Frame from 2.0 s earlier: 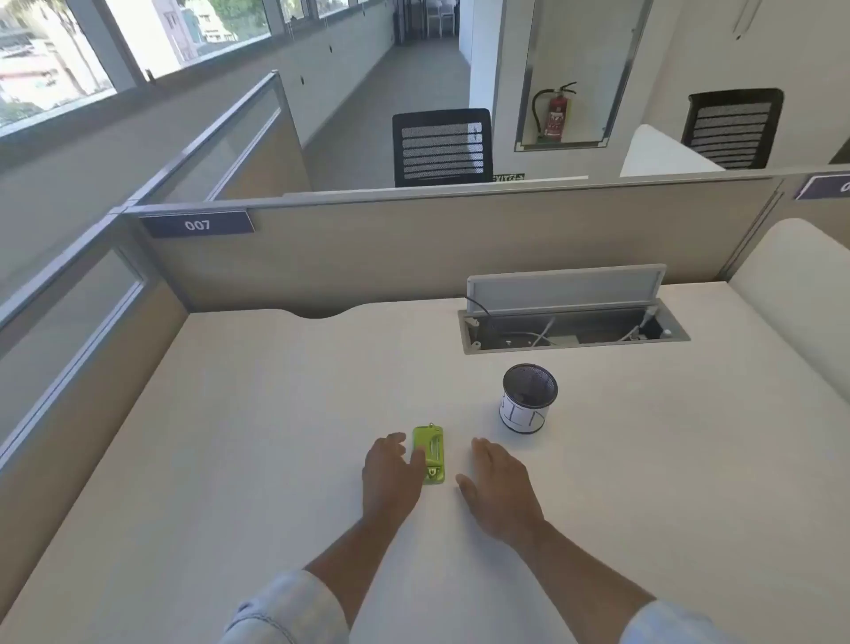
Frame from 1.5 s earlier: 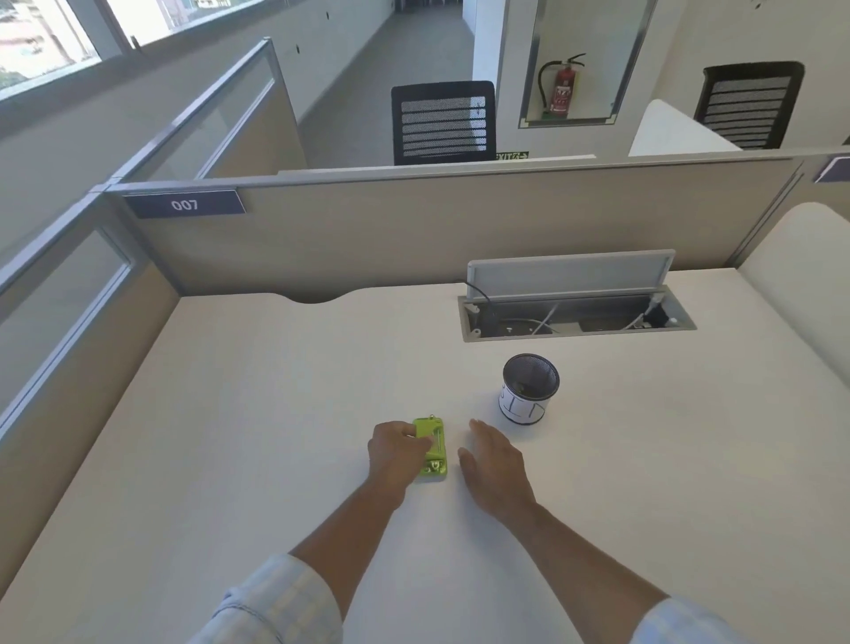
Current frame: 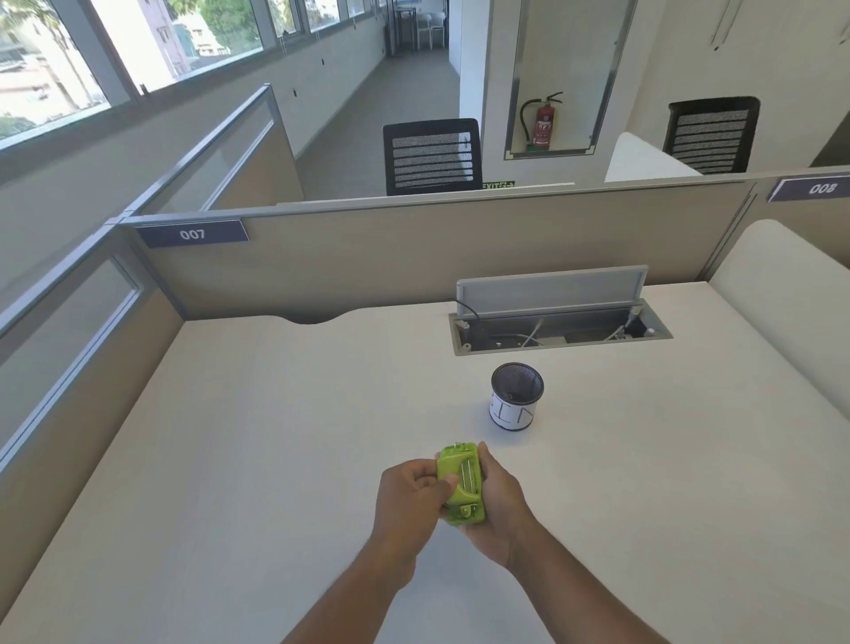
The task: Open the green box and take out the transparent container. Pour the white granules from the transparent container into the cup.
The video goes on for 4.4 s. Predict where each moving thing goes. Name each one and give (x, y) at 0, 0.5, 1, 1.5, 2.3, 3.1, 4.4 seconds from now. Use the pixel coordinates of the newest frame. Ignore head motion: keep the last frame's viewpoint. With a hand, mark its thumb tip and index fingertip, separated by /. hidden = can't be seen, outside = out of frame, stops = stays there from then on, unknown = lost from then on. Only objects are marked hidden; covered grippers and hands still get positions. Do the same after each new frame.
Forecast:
green plastic box: (460, 483) (452, 473) (396, 463) (372, 480) (365, 480) (357, 465) (357, 465)
transparent plastic container: hidden (466, 508) (463, 485) (472, 489) (474, 489) (479, 483) (519, 354)
left hand: (451, 481)/(459, 477) (435, 474)/(444, 473) (384, 452)/(405, 447) (366, 462)/(367, 476) (360, 458)/(363, 476) (448, 446)/(459, 448) (497, 337)/(500, 341)
right hand: (480, 447)/(440, 461) (482, 445)/(433, 461) (480, 447)/(436, 461) (485, 448)/(441, 464) (486, 445)/(444, 464) (491, 444)/(467, 465) (542, 352)/(542, 369)

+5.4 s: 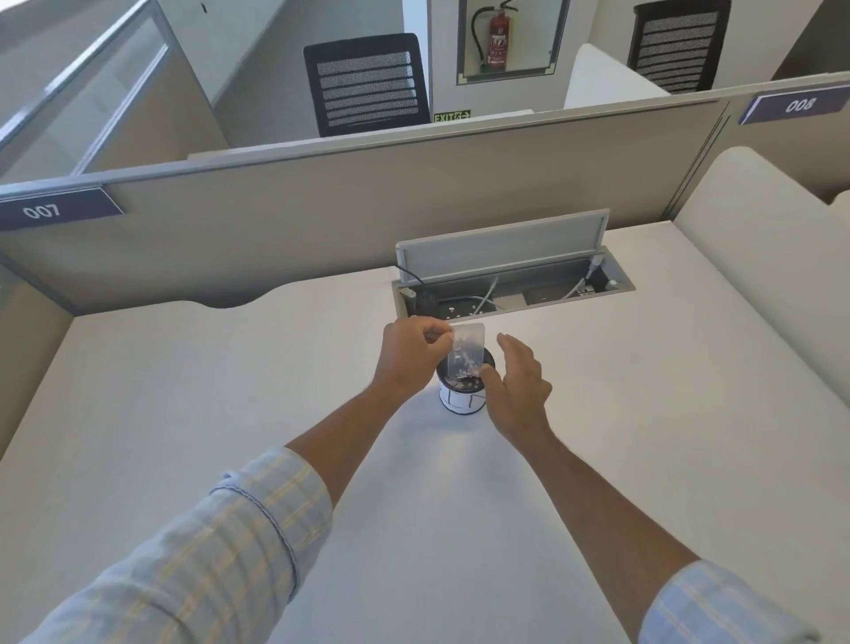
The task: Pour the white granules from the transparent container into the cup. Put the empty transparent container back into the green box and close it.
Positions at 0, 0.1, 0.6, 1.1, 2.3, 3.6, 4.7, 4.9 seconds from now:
transparent plastic container: (465, 352) (466, 355) (464, 354) (465, 357) (464, 364) (438, 337) (387, 524) (394, 530)
left hand: (445, 333)/(447, 330) (446, 336)/(448, 333) (440, 339)/(443, 335) (441, 351)/(445, 348) (439, 360)/(442, 353) (415, 333)/(421, 328) (287, 551)/(268, 461) (298, 549)/(276, 453)
right hand: (486, 367)/(496, 340) (482, 369)/(492, 342) (479, 373)/(497, 338) (481, 380)/(506, 336) (488, 372)/(479, 357) (460, 332)/(454, 312) (391, 473)/(354, 484) (398, 481)/(361, 493)

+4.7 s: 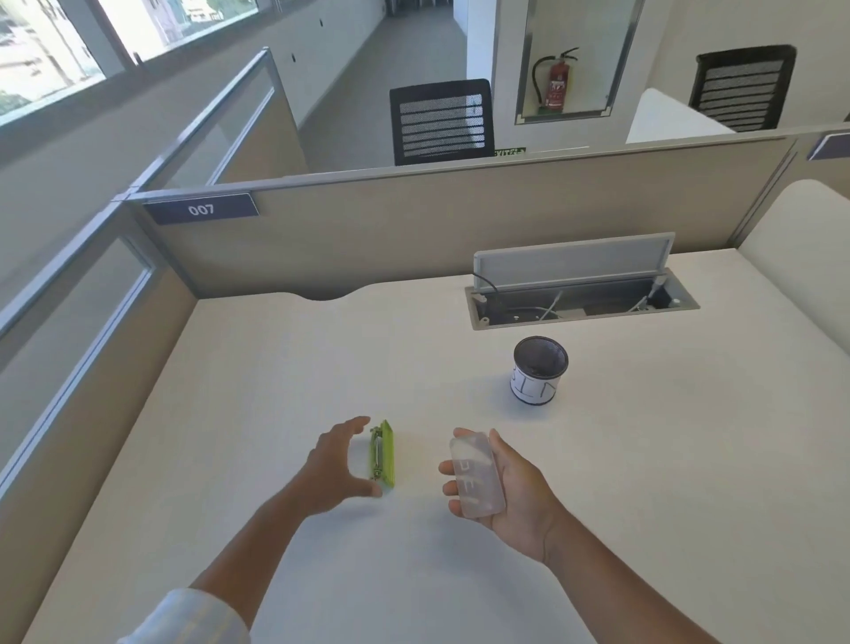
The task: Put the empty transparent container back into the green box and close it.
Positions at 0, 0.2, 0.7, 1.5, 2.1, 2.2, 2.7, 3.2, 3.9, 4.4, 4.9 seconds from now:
green plastic box: (381, 454) (381, 455) (395, 448) (475, 465) (478, 460) (478, 461) (473, 463) (466, 471) (454, 464) (453, 469) (468, 486)
left hand: (382, 497)/(364, 424) (390, 497)/(370, 418) (415, 488)/(392, 418) (462, 490)/(466, 423) (476, 489)/(466, 421) (479, 490)/(467, 420) (472, 452)/(447, 416) (446, 458)/(460, 451) (428, 454)/(440, 447) (453, 482)/(451, 466) (464, 501)/(473, 479)
right hand: (483, 431)/(447, 441) (489, 439)/(453, 449) (491, 438)/(461, 443) (477, 426)/(444, 432) (478, 423)/(445, 421) (479, 424)/(445, 422) (485, 436)/(456, 437) (472, 441)/(459, 465) (483, 477)/(467, 488) (481, 479)/(467, 492) (484, 462)/(464, 464)

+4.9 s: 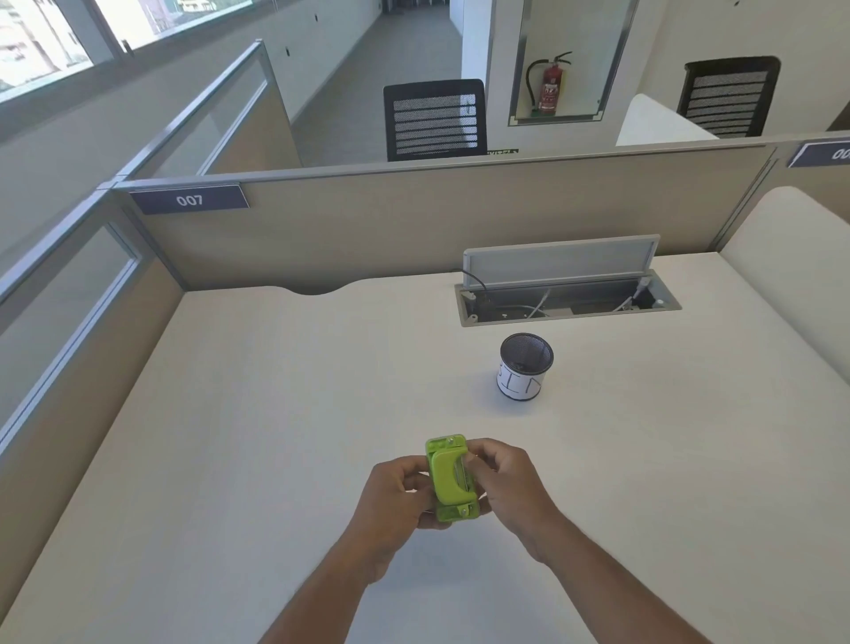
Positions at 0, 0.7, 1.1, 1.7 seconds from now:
green plastic box: (452, 478) (439, 467) (453, 442) (455, 446)
left hand: (447, 492)/(456, 470) (426, 495)/(445, 471) (418, 447)/(410, 421) (422, 468)/(402, 425)
right hand: (468, 455)/(449, 456) (428, 477)/(452, 475) (444, 441)/(466, 448) (450, 444)/(469, 453)

